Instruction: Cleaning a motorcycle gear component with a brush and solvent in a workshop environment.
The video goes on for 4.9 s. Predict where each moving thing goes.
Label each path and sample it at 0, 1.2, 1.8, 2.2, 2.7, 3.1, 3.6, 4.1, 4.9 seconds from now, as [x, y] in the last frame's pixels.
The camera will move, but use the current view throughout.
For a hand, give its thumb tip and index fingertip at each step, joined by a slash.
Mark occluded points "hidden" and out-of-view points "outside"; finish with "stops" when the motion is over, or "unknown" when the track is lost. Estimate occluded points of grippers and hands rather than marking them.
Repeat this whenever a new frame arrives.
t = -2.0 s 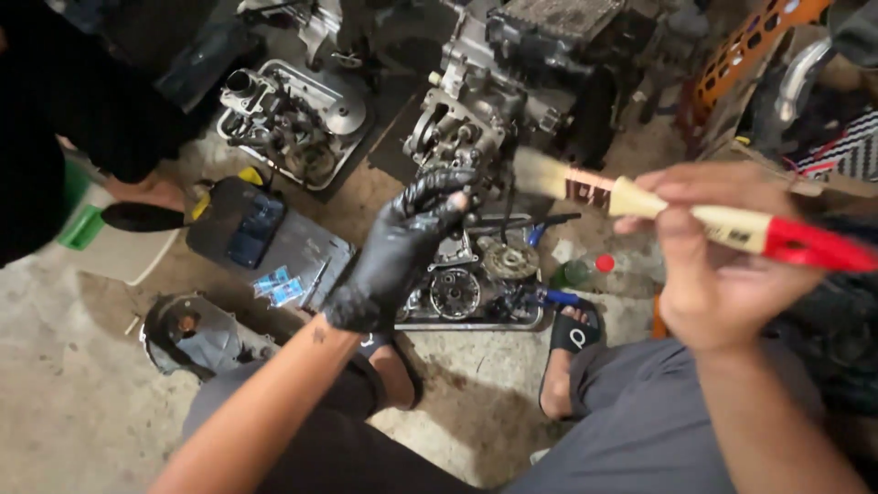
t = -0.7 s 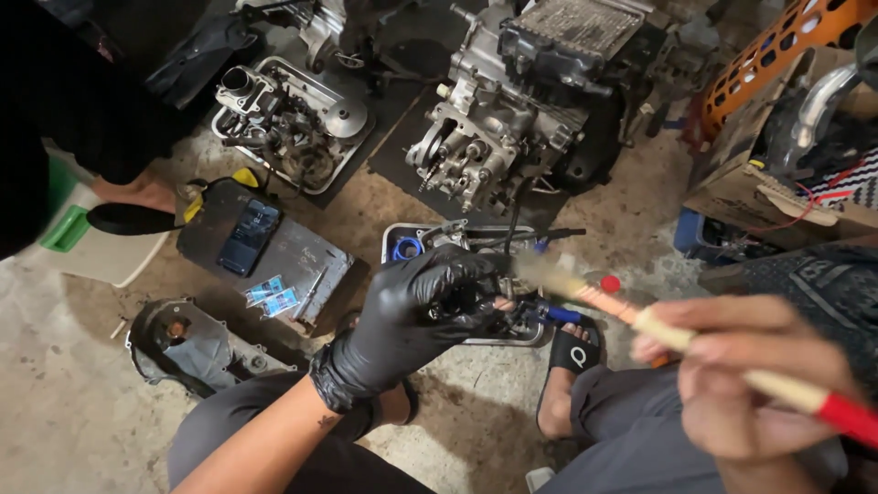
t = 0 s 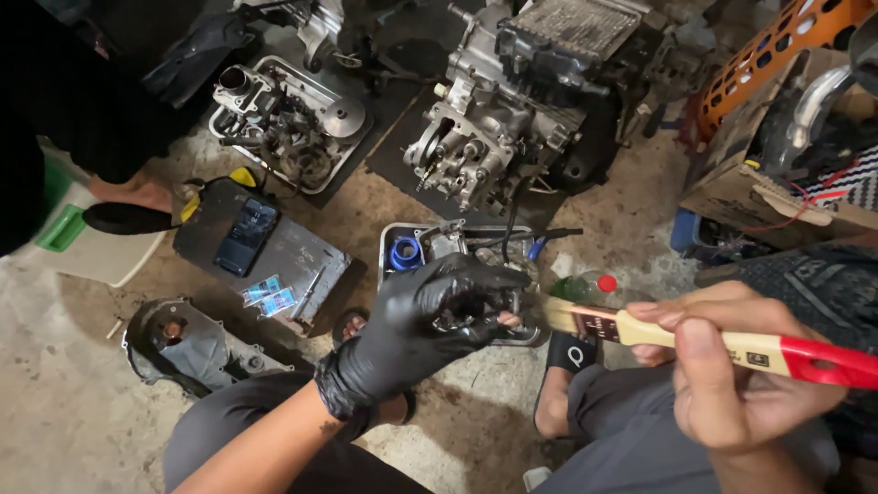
paintbrush with cream and red handle: [707, 342] [716, 303] [688, 315] [684, 300] [691, 322] [674, 294] [662, 282] [653, 284] [665, 386]
small dark metal bolt: [516, 302] [515, 296] [512, 298] [511, 293] [507, 291] [514, 294] [508, 287] [504, 290] [487, 271]
left hand: [506, 331]/[510, 281] [505, 324]/[503, 280] [510, 323]/[508, 274] [509, 314]/[500, 271] [507, 312]/[499, 271] [512, 318]/[505, 274] [497, 303]/[494, 271] [488, 302]/[485, 268] [479, 294]/[474, 254]
right hand: [703, 326]/[698, 320] [749, 291]/[733, 284] [697, 310]/[684, 295] [681, 296]/[679, 283] [691, 312]/[688, 301] [669, 288]/[657, 280] [666, 276]/[651, 269] [662, 276]/[644, 272] [652, 378]/[655, 349]

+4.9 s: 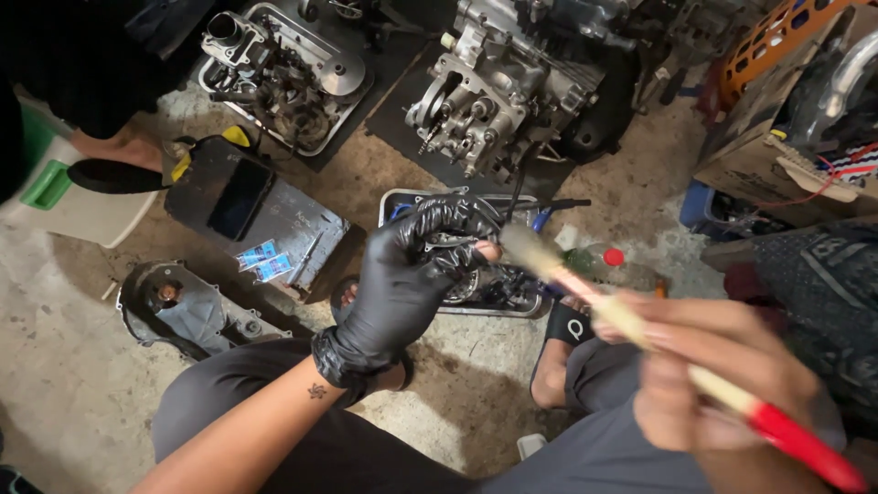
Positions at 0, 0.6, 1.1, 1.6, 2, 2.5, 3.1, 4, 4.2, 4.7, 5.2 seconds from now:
paintbrush with cream and red handle: [679, 364] [684, 368] [688, 371] [695, 352] [698, 372] [739, 302] [723, 336] [692, 400] [689, 400] [684, 406] [679, 412]
small dark metal bolt: [497, 240] [510, 252] [502, 245] [506, 244] [504, 250] [502, 243] [520, 267] [518, 269] [516, 269] stops
left hand: [487, 264]/[483, 222] [477, 241]/[473, 218] [489, 255]/[487, 231] [493, 255]/[497, 241] [494, 254]/[502, 246] [489, 249]/[496, 230] [499, 277]/[508, 253] [504, 276]/[511, 253] [489, 279]/[507, 254] [497, 265]/[507, 256] [501, 272]/[509, 273]

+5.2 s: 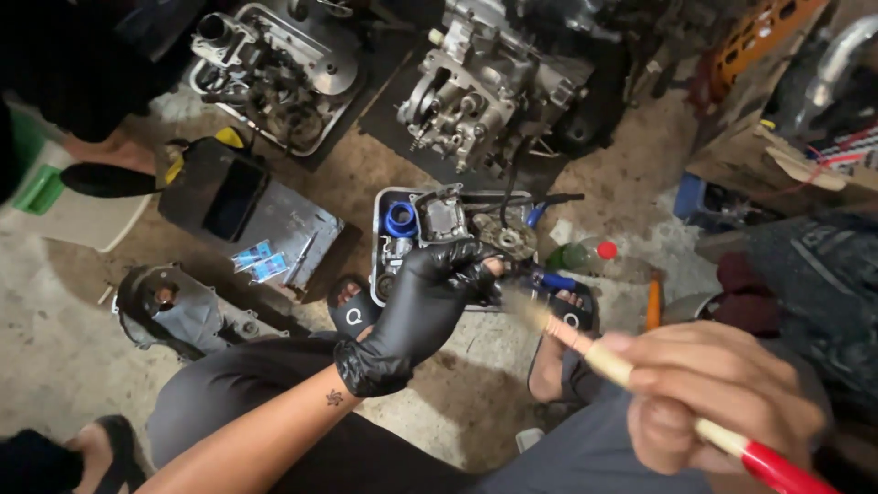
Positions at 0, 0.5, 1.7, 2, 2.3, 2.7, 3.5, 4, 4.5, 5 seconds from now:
paintbrush with cream and red handle: [672, 409] [715, 367] [696, 370] [690, 368] [676, 403] [681, 380] [726, 289] [765, 234] [780, 239] [775, 267]
small dark metal bolt: [506, 263] [520, 280] [506, 266] [505, 264] [502, 261] [502, 256] [517, 263] [502, 245] hidden hidden
left hand: [497, 269]/[504, 269] [507, 282]/[512, 272] [494, 270]/[504, 257] [494, 273]/[504, 254] [493, 267]/[504, 267] [492, 261]/[505, 269] [504, 271]/[512, 272] [483, 257]/[488, 241] [446, 263]/[438, 267] [460, 278]/[456, 276]
right hand: [627, 383]/[638, 361] [713, 369]/[707, 344] [670, 365]/[665, 361] [672, 374]/[677, 355] [635, 382]/[633, 366] [655, 367]/[653, 354] [704, 276]/[722, 268] [821, 221]/[795, 215] [826, 208]/[818, 210] [843, 208]/[837, 210]

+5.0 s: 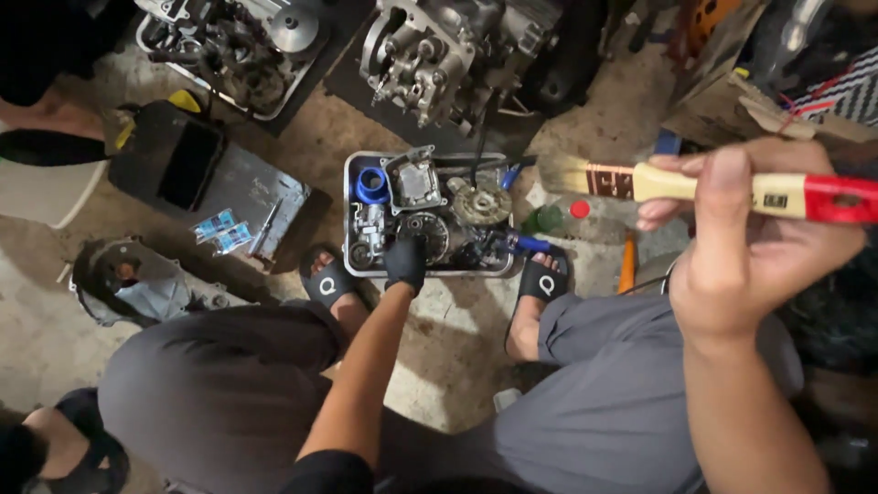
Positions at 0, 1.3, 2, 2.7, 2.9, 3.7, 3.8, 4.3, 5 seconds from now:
paintbrush with cream and red handle: [707, 188] [688, 213] [683, 213] [683, 216] [685, 216] [682, 219] [681, 219] [672, 220] [673, 217]
left hand: [428, 241]/[424, 239] [431, 257]/[431, 255] [440, 258]/[433, 257] [438, 258]/[434, 257] [438, 258]/[434, 258] [434, 246]/[432, 246] [435, 248]/[436, 244] [436, 248]/[435, 248] [455, 250]/[460, 243]
right hand: [767, 120]/[764, 126] [724, 183]/[725, 183] [717, 184]/[716, 182] [718, 190]/[714, 186] [723, 191]/[716, 187] [720, 193]/[717, 191] [718, 193]/[716, 191] [704, 195]/[701, 187] [702, 191]/[697, 187]

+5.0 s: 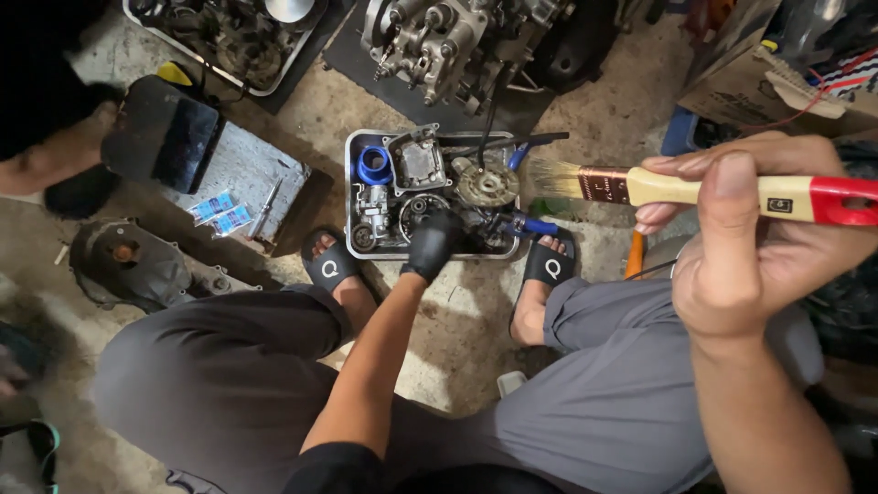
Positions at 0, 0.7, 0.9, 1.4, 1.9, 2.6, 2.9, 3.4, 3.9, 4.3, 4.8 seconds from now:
paintbrush with cream and red handle: [698, 191] [825, 121] [816, 133] [849, 125] [813, 136] [813, 134] [788, 127] [800, 119] [826, 125] [790, 156] [839, 113]
metal wire hose clamp: hidden [602, 146] [578, 114] [570, 106] [565, 111] [547, 97] [543, 98] [546, 95] [560, 96] [551, 86] [585, 89]
left hand: [459, 231]/[463, 224] [588, 164]/[599, 148] [571, 135]/[575, 115] [558, 128]/[567, 111] [554, 144]/[556, 116] [540, 123]/[540, 102] [542, 120]/[544, 108] [541, 113]/[552, 103] [549, 112]/[557, 114] [548, 115]/[545, 111] [548, 137]/[586, 91]
right hand: [733, 162]/[724, 158] outside/[877, 87] outside/[869, 111] outside [856, 111]/[846, 109] [843, 124]/[827, 104] [848, 117]/[827, 99] outside/[843, 93] [874, 99]/[849, 106] [811, 112]/[802, 128] [872, 97]/outside

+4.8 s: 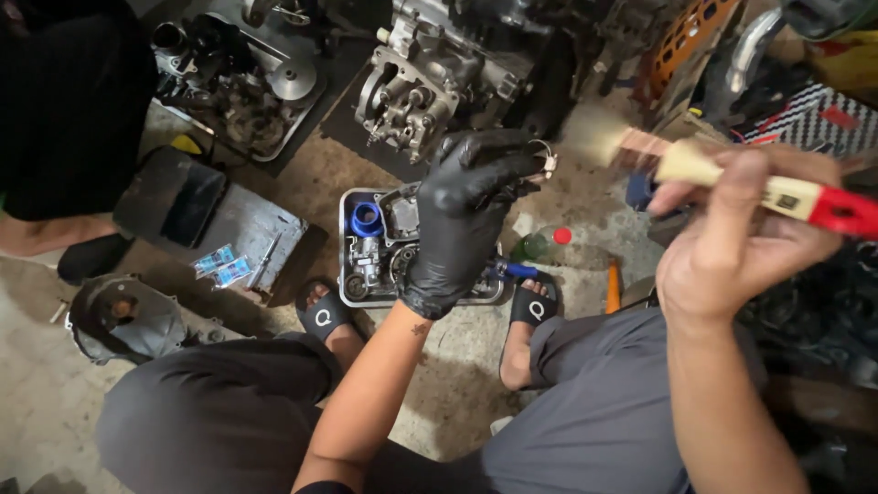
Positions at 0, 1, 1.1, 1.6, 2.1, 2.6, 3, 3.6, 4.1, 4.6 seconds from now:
paintbrush with cream and red handle: [724, 177] [686, 207] [680, 208] [692, 202] [690, 209] [693, 202] [716, 181] [702, 204] [700, 187] [689, 190]
metal wire hose clamp: [540, 161] [516, 160] [522, 165] [528, 153] [521, 176] [518, 218] [530, 196] [525, 195] [528, 195] [537, 190]
left hand: [515, 197]/[541, 162] [504, 180]/[514, 156] [515, 167]/[523, 155] [524, 183]/[530, 162] [524, 187]/[533, 166] [528, 241]/[538, 190] [537, 233]/[536, 206] [530, 205]/[530, 183] [526, 215]/[534, 185] [538, 217]/[537, 178]
right hand: [742, 165]/[751, 162] [686, 195]/[690, 188] [677, 200]/[682, 193] [710, 193]/[709, 185] [713, 196]/[709, 188] [744, 176]/[731, 177] [729, 168]/[744, 159] [739, 183]/[737, 177] [739, 162]/[727, 168] [709, 170]/[705, 172]

